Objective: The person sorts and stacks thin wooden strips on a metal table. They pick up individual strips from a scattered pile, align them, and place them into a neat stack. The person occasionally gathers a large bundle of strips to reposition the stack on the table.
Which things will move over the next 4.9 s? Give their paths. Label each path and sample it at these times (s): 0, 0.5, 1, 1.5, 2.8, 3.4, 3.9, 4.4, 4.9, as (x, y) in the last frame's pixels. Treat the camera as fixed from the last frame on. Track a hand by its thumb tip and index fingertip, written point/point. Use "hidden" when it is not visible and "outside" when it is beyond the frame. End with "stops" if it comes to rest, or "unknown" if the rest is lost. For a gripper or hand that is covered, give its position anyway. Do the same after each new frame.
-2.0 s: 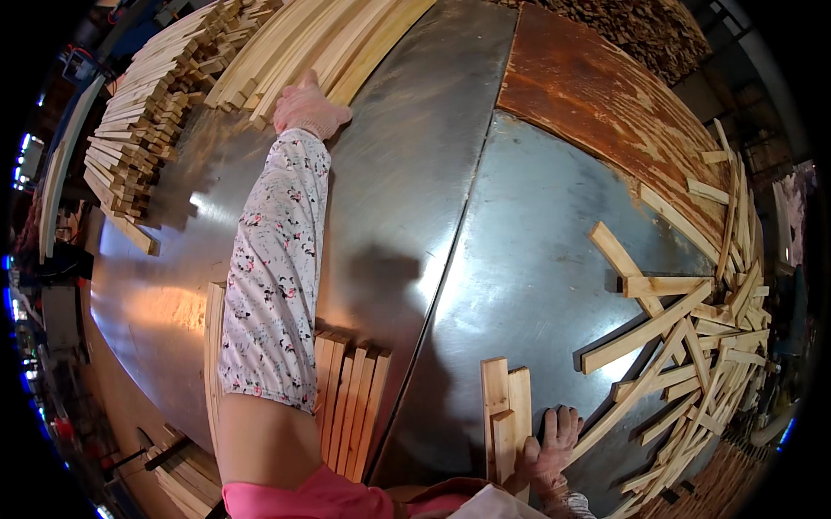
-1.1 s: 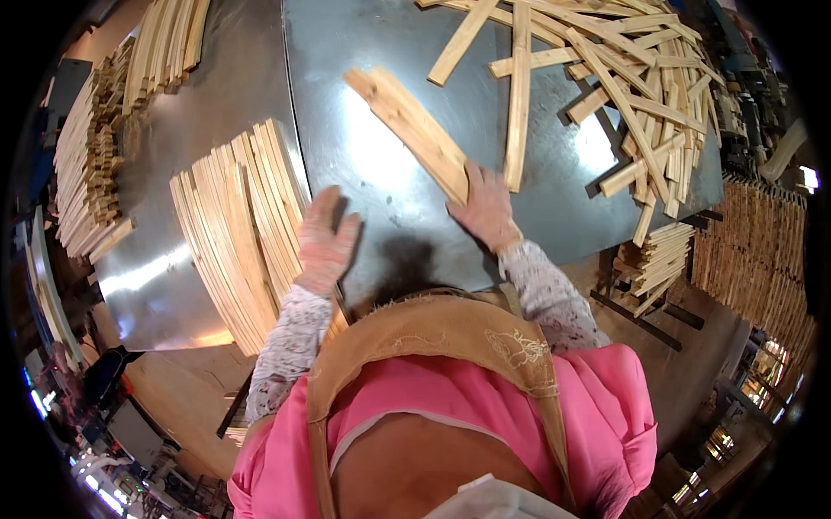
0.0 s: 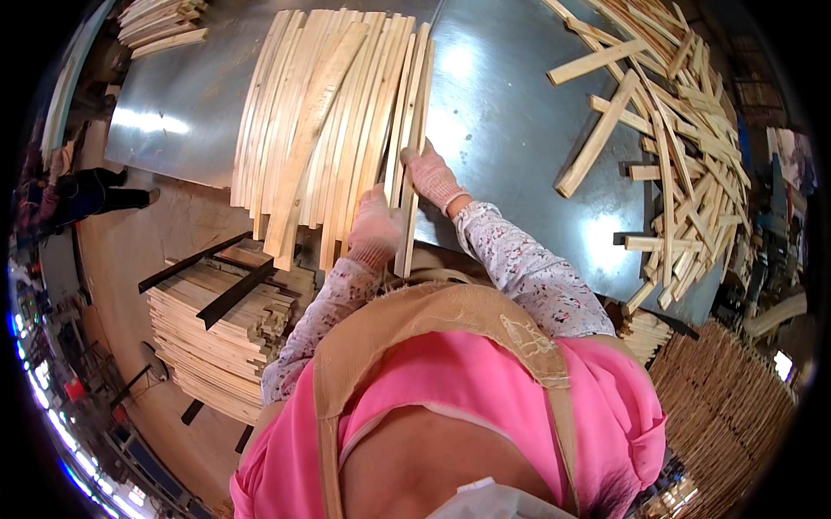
wide pale wooden strip: (309, 132) (312, 122) (317, 113) hidden hidden hidden hidden hidden hidden
curved pale wooden strip: (597, 60) (597, 60) (597, 60) (601, 62) (469, 112) (463, 126) (446, 137) stops
bundle of curved wooden strips: hidden hidden hidden hidden hidden (542, 160) (542, 155) (517, 165) (522, 140)
long flat wooden strip: (599, 132) (599, 132) (599, 132) (599, 132) (599, 132) (537, 165) hidden hidden hidden
pale wooden strip: hidden hidden hidden hidden (600, 100) (549, 145) hidden hidden hidden
pale wooden strip: hidden hidden hidden hidden hidden hidden (647, 179) (608, 211) (548, 136)
left hand: (398, 207)/(376, 188) (304, 187)/(282, 160) (332, 207)/(300, 169) (451, 132)/(433, 97) (482, 141)/(476, 142) (489, 179)/(462, 151) (550, 190)/(539, 179) (535, 200)/(523, 192) (544, 188)/(508, 174)
right hand: (411, 162)/(410, 156) (444, 108)/(440, 107) (355, 146)/(348, 141) (587, 65)/(579, 53) (584, 162)/(602, 148) (537, 199)/(548, 175) (646, 231)/(659, 215) (638, 254)/(633, 231) (558, 142)/(552, 133)

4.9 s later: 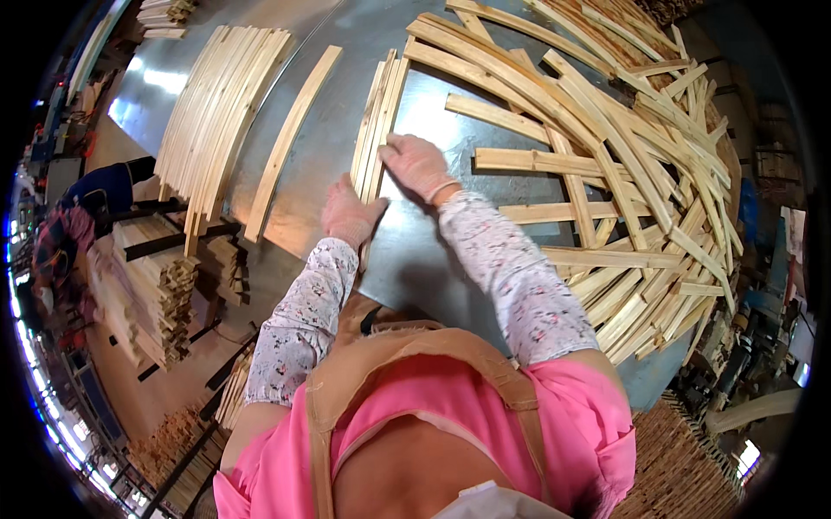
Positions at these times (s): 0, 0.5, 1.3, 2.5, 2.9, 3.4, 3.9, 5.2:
curved pale wooden strip: (286, 136) (286, 136) (286, 136) (298, 117) (297, 131) stops
bundle of curved wooden strips: (371, 143) (367, 128) (366, 137) (338, 151) (345, 139) (351, 150) (352, 156) (330, 177)
pale wooden strip: (480, 78) (478, 74) (374, 136) hidden hidden hidden hidden hidden
brownish wooden strip: hidden hidden hidden (276, 131) (268, 159) stops
few pale wooden strips: hidden hidden hidden (574, 150) (503, 131) (428, 166) (386, 159) hidden
pale wooden strip: hidden hidden hidden hidden hidden (554, 124) (549, 114) (278, 191)
left hand: (381, 196)/(345, 177) (362, 182)/(335, 157) (351, 177)/(322, 157) (280, 171)/(260, 145) (349, 202)/(331, 157) (353, 218)/(341, 171) (354, 221)/(334, 172) (261, 186)/(267, 160)
right hand: (392, 142)/(402, 135) (533, 115)/(537, 96) (362, 172)/(382, 175) (571, 201)/(594, 186) (542, 175)/(548, 138) (428, 124)/(436, 137) (505, 162)/(533, 140) (426, 182)/(425, 179)

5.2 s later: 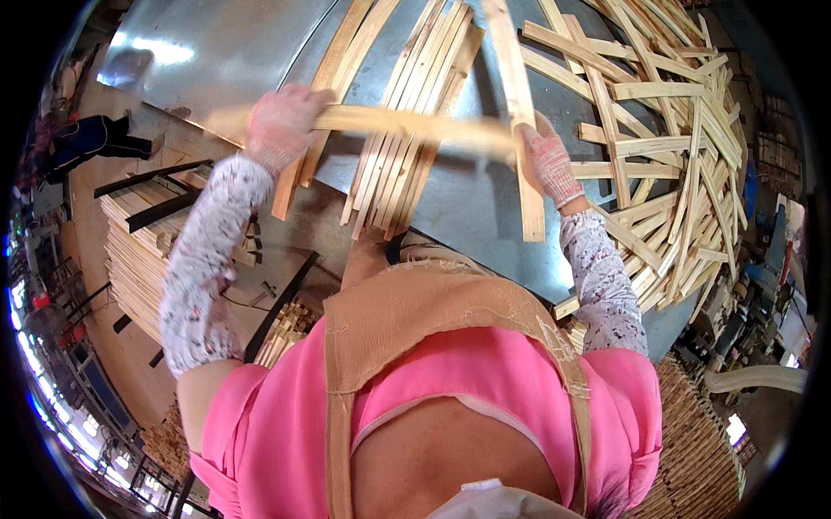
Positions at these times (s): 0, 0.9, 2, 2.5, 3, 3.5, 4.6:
bundle of curved wooden strips: (409, 114) (414, 132) (412, 133) (421, 130) (432, 129) (418, 146) (430, 146)
wide knotted wooden strip: (518, 104) (456, 141) (435, 126) (482, 125) (439, 105) (461, 97) (461, 114)
thin wooden strip: hidden hidden (344, 142) (361, 123) (382, 101) stops
left hand: (323, 122)/(332, 92) (367, 135)/(354, 115) (358, 217)/(347, 193) (400, 226)/(399, 223) (427, 255)/(403, 238) (413, 146)/(389, 109) (452, 73)/(431, 45)
right hand: (514, 127)/(506, 124) (459, 145)/(453, 136) (430, 122)/(444, 112) (466, 119)/(468, 111) (452, 125)/(433, 119) (481, 119)/(451, 117) (447, 150)/(454, 125)

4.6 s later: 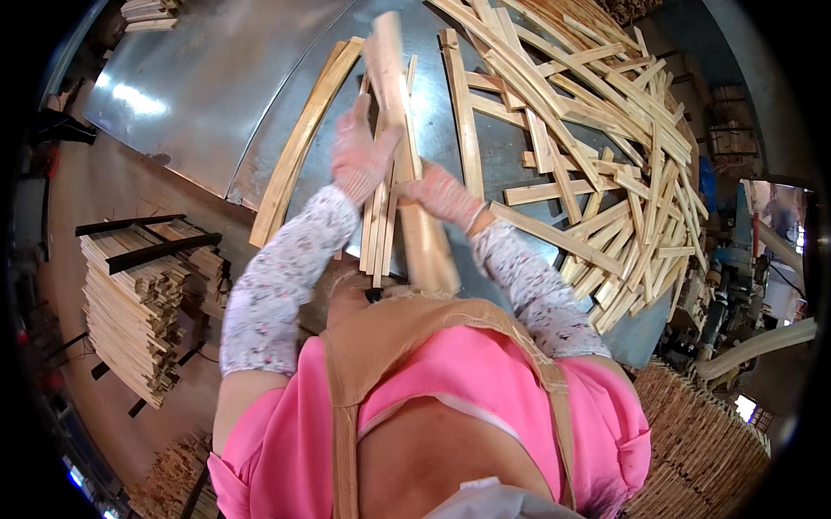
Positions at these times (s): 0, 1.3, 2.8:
curved pale wooden strip: (306, 132) (307, 150) (231, 111)
bundle of curved wooden strips: (383, 188) (389, 149) (379, 154)
brownish wooden strip: (291, 140) (288, 166) (221, 97)
wide knotted wooden strip: (408, 156) (304, 137) hidden
long curved wooden strip: (464, 117) (464, 117) (492, 125)
left hand: (395, 118)/(377, 95) (302, 153)/(301, 144) (411, 207)/(372, 150)
right hand: (398, 189)/(403, 167) (305, 136)/(301, 152) (475, 220)/(502, 204)

